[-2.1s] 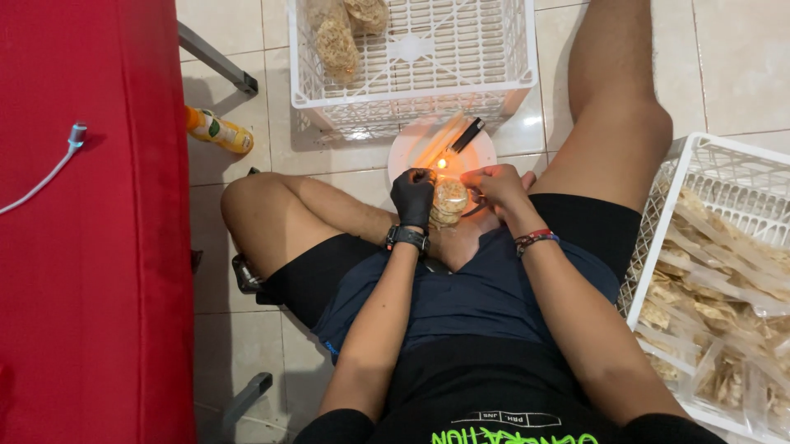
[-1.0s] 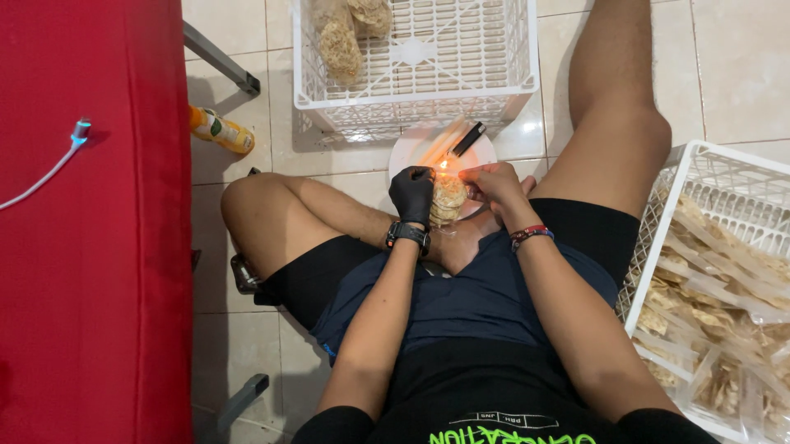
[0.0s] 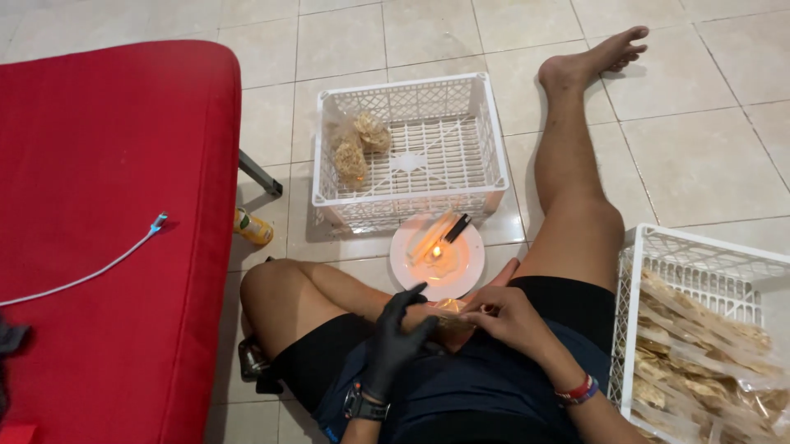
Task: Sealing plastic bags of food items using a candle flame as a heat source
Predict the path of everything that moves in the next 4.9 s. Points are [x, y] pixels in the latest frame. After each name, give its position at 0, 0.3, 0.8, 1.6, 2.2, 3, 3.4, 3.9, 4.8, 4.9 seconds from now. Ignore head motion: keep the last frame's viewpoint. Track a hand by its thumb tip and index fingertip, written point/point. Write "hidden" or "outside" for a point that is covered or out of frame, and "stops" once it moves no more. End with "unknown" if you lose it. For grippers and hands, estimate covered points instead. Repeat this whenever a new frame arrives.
clear plastic bag of round crackers: [449, 321] [470, 322] [496, 316] [631, 288] [732, 297] [787, 297] [771, 304] [753, 302] [688, 256] [689, 252]
left hand: [433, 317]/[422, 286] [451, 321]/[458, 315] [479, 320]/[484, 310] [580, 300]/[589, 286] [643, 308]/[671, 268] [570, 305]/[579, 268] [568, 313]/[578, 274] [565, 323]/[574, 281] [571, 331]/[572, 282] [571, 329]/[574, 283]
right hand: [461, 315]/[463, 317] [477, 320]/[479, 320] [496, 320]/[499, 320] [627, 296]/[622, 289] [695, 296]/[695, 293] [785, 307]/[781, 300] [765, 327]/[762, 325] [713, 285]/[730, 272] [674, 250]/[667, 260] [680, 248]/[675, 254]

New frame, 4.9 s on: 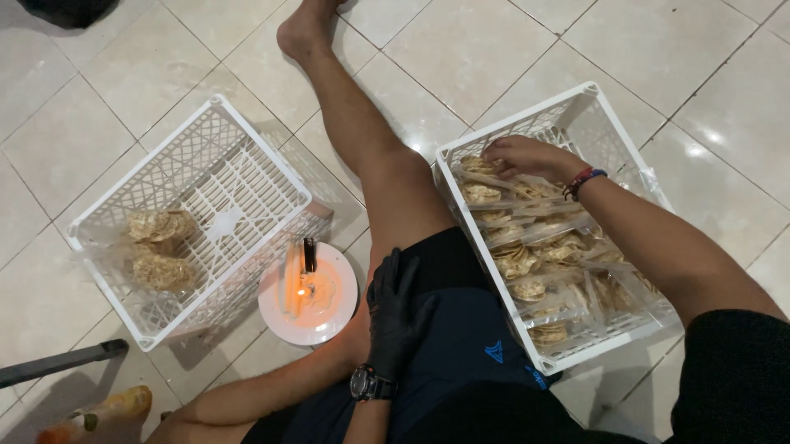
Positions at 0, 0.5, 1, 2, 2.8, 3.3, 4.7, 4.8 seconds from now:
clear plastic bag of round crackers: [164, 273] [164, 273] [164, 273] [164, 273] [164, 273] [164, 273] [310, 349] [311, 358]
left hand: [437, 298]/[413, 257] [438, 285]/[410, 248] [441, 293]/[419, 250] [266, 356]/[252, 341] [138, 340]/[122, 330] [119, 273]/[98, 273] outside/[222, 440] [286, 435]/[262, 416]
right hand: [480, 156]/[484, 158] [472, 161]/[468, 162] [487, 124]/[482, 155] [475, 118]/[467, 112] [278, 200]/[275, 194] [252, 182]/[249, 176] outside/[258, 394] outside/[269, 395]

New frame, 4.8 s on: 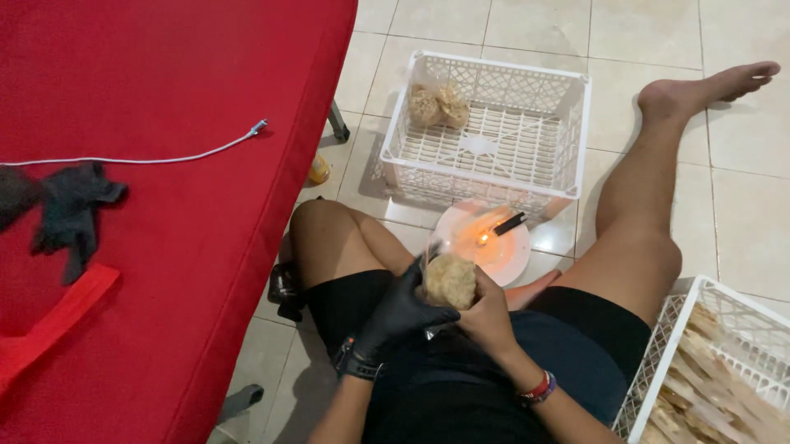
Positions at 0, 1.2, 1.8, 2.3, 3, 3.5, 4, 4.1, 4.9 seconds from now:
clear plastic bag of round crackers: [449, 281] [477, 315] [479, 321] [470, 306] [471, 303] [475, 307] [472, 305] stops
left hand: [459, 307]/[446, 279] [479, 343]/[478, 309] [481, 343]/[479, 313] [480, 327]/[477, 301] [483, 331]/[477, 295] [482, 301]/[481, 284] [471, 279]/[471, 268] [472, 275]/[470, 270] [470, 269]/[467, 262]
right hand: [429, 305]/[449, 272] [501, 308]/[507, 294] [469, 291]/[471, 279] [502, 319]/[498, 259] [487, 296]/[490, 280] [482, 300]/[501, 260] [486, 281]/[487, 277] [489, 279]/[488, 277] [491, 280]/[491, 263]

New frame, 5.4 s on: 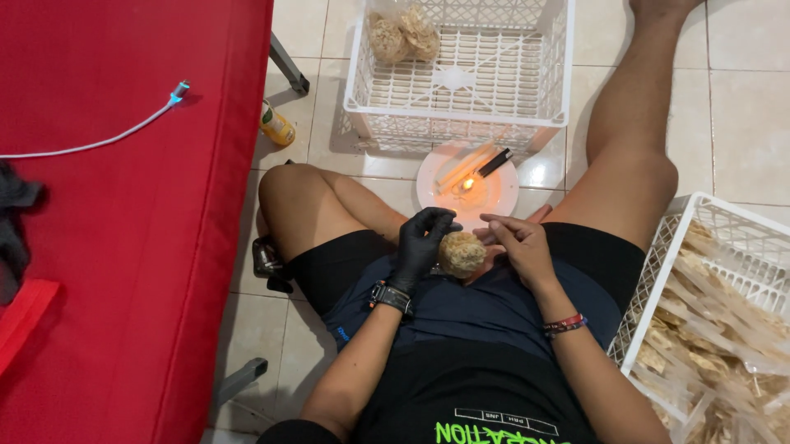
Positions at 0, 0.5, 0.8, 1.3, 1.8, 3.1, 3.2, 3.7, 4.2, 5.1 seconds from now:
left hand: [455, 215]/[454, 214] [451, 217]/[453, 213] [443, 219]/[446, 216] [439, 220]/[443, 226] [456, 225]/[446, 228] [449, 220]/[445, 216] [447, 220]/[444, 216] [448, 218]/[443, 213] [443, 216]/[443, 216] [435, 212]/[439, 211]
right hand: [490, 224]/[481, 213] [486, 229]/[482, 215] [495, 229]/[488, 224] [498, 229]/[492, 231] [489, 233]/[486, 221] [491, 228]/[484, 208] [494, 224]/[488, 212] [489, 220]/[476, 207] [477, 213]/[479, 216] [472, 220]/[473, 205]

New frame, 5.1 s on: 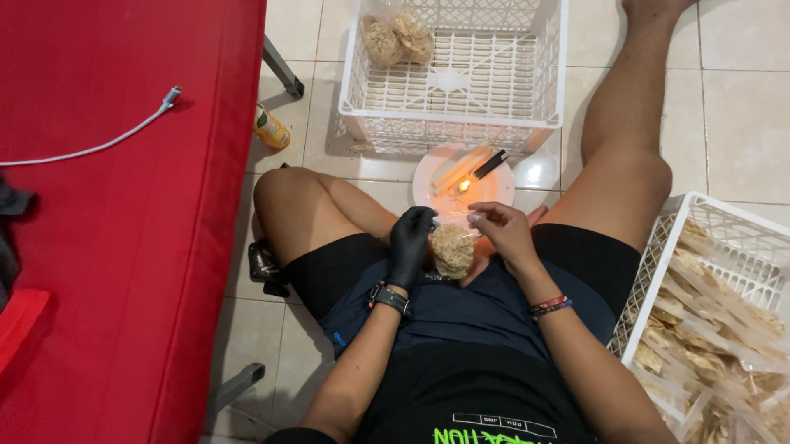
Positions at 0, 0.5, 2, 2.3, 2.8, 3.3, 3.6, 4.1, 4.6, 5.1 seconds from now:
clear plastic bag of round crackers: [452, 249] [452, 248] [458, 245] [462, 242] [452, 242] [447, 240] [448, 236] [444, 233] stops
left hand: [431, 212]/[435, 211] [436, 214]/[437, 213] [432, 209]/[435, 207] [445, 212]/[450, 210] [440, 211]/[437, 211] [434, 207]/[433, 207] [431, 200]/[432, 199] [415, 199]/[420, 203] stops
right hand: [468, 220]/[469, 205] [481, 214]/[481, 204] [472, 216]/[472, 214] [477, 209]/[478, 210] [474, 210]/[474, 213] [468, 207]/[468, 207] [470, 204]/[470, 205] [456, 199]/[458, 204] stops

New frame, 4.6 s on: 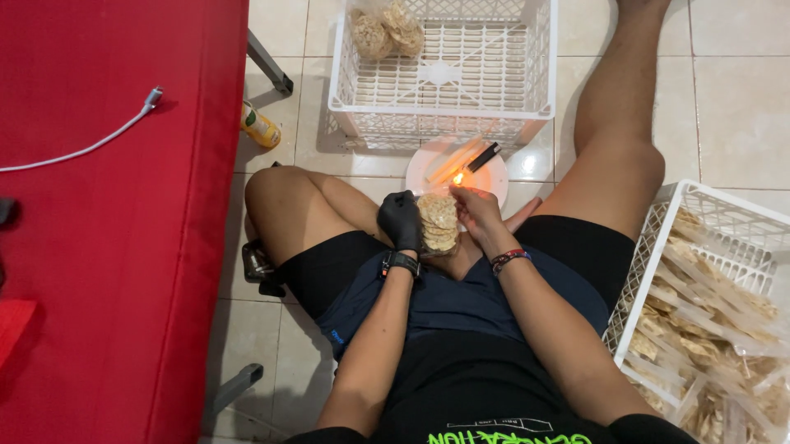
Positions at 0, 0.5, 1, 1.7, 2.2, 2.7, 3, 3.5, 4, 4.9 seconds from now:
clear plastic bag of round crackers: [437, 222] [440, 221] [447, 219] [464, 218] [480, 219] [475, 219] [464, 218] [441, 219] [426, 237] [433, 238]
left hand: [408, 192]/[408, 196] [412, 191]/[413, 194] [421, 188]/[422, 192] [438, 186]/[438, 191] [453, 186]/[451, 192] [447, 185]/[446, 191] [437, 185]/[438, 192] [413, 187]/[413, 190] [396, 217]/[376, 200] [417, 224]/[411, 214]
right hand: [450, 188]/[453, 192] [454, 188]/[457, 193] [461, 187]/[465, 193] [481, 184]/[486, 191] [500, 185]/[504, 191] [493, 184]/[498, 191] [479, 183]/[485, 190] [455, 187]/[461, 193] [443, 208]/[444, 208] [451, 208]/[452, 206]

